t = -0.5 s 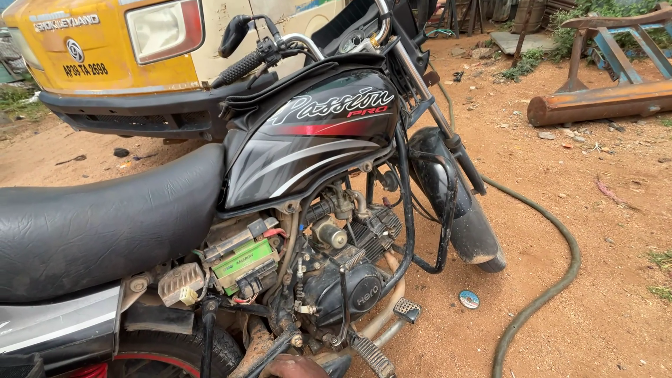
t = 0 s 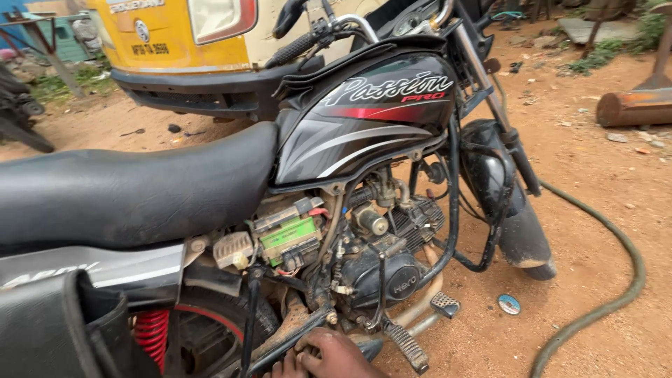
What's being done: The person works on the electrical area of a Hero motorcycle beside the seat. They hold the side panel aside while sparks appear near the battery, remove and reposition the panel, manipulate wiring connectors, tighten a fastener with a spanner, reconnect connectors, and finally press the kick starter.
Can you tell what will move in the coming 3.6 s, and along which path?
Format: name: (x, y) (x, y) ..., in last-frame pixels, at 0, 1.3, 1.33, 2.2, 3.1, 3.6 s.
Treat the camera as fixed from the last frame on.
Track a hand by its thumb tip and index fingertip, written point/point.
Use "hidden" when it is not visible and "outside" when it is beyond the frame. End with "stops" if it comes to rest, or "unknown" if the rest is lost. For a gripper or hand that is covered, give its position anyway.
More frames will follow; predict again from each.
metal kick starter lever: (382, 286) (382, 286) (382, 286) (382, 286) (402, 271) (384, 309)
right hand: (300, 357)/(300, 347) (380, 288)/(390, 266) (380, 292)/(391, 271) (382, 308)/(385, 280) (391, 256)/(403, 248) (374, 295)/(388, 279)

